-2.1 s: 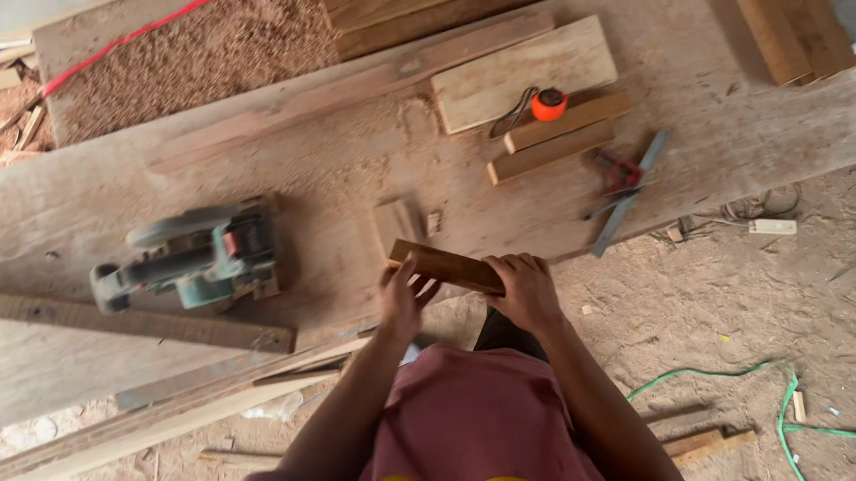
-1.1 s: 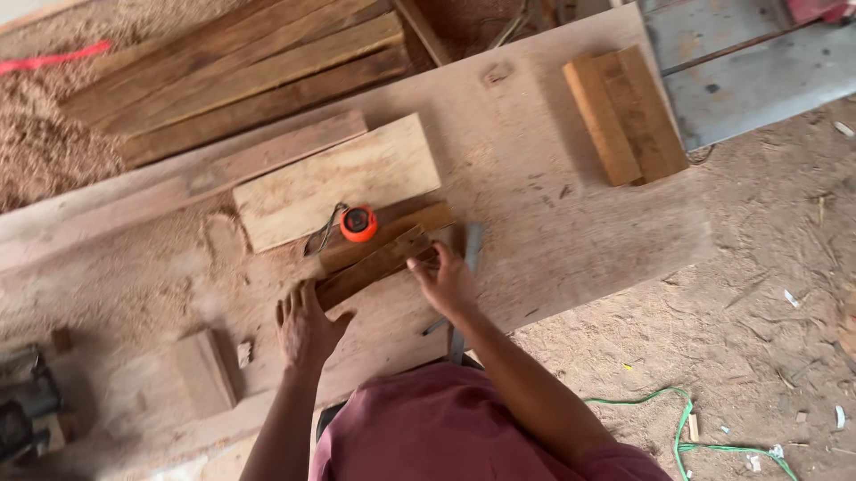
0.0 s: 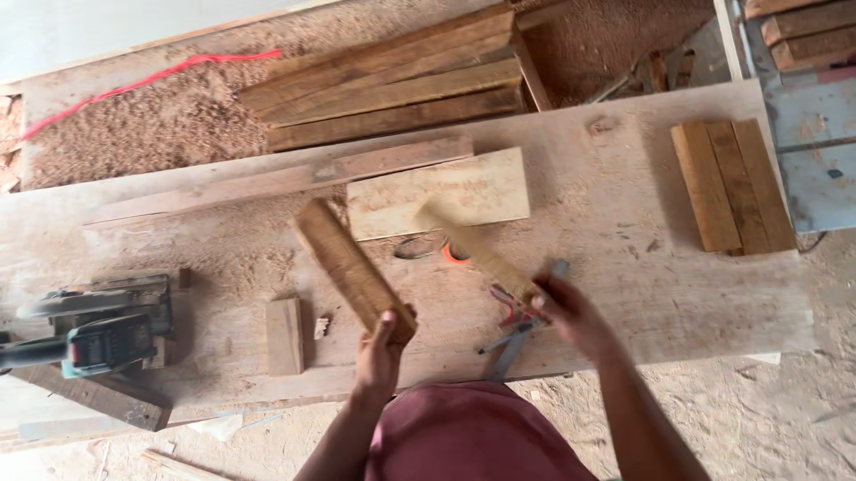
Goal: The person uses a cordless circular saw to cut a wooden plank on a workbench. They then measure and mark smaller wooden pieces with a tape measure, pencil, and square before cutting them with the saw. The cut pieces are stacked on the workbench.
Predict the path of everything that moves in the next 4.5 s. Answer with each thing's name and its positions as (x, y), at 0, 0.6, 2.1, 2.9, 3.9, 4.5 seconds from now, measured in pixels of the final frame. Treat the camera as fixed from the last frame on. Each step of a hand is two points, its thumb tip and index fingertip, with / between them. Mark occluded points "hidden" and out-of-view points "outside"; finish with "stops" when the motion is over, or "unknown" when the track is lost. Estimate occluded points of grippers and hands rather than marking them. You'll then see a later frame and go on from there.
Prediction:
dark brown wooden block: (350, 271) (370, 256) (352, 123) stops
brown wooden block: (366, 267) (380, 253) (360, 134) stops
light brown wooden block: (484, 257) (395, 245) (369, 145) stops
bundle of golden-brown wooden blocks: (732, 186) (732, 186) (732, 186) (595, 235) (442, 309) (439, 308)
left hand: (388, 315)/(400, 305) (414, 313)/(409, 298) (420, 301)/(419, 293) (573, 250)/(565, 237) (422, 321)/(429, 298) (431, 310)/(451, 302)
right hand: (527, 300)/(520, 290) (426, 292)/(424, 298) (644, 242)/(739, 209) (599, 293)/(605, 238) (479, 337)/(458, 299) (421, 350)/(460, 281)

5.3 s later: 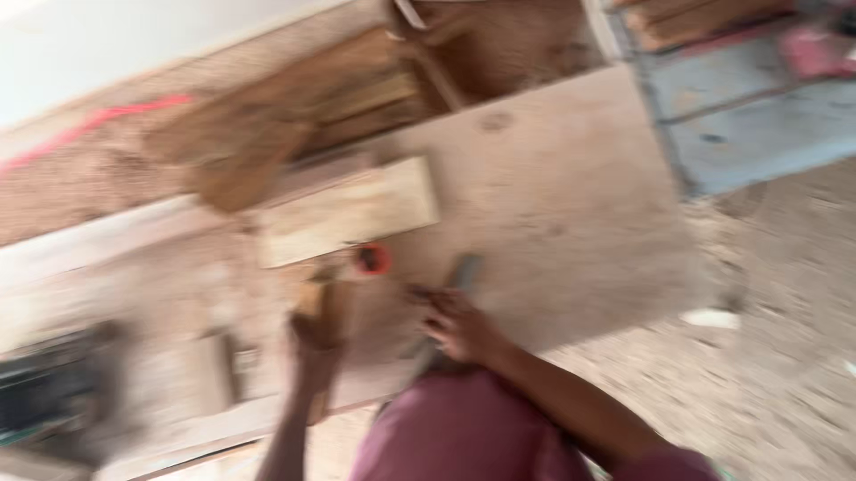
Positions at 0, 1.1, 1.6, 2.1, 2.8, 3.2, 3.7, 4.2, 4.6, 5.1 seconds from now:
bundle of golden-brown wooden blocks: (320, 334) (468, 272) stops
combination square with red head: (452, 294) (508, 297) stops
thin dark marking pen: hidden hidden hidden (462, 312) (523, 320) (561, 325) (557, 313) (556, 320) (554, 313) (533, 307)
left hand: (358, 324)/(309, 292) (459, 258)/(459, 279) (425, 288)/(478, 269) (438, 337)/(398, 320) (493, 336)/(478, 326) (566, 348)/(575, 330) (574, 351)/(575, 345) (558, 352)/(565, 343) (563, 339)/(561, 332) (520, 324)/(511, 324)
right hand: (425, 331)/(406, 303) (518, 326)/(520, 282) (490, 347)/(460, 282) (487, 322)/(476, 303) (535, 304)/(524, 297) (548, 305)/(542, 288) (548, 308)/(544, 288) (551, 302)/(547, 284) stops

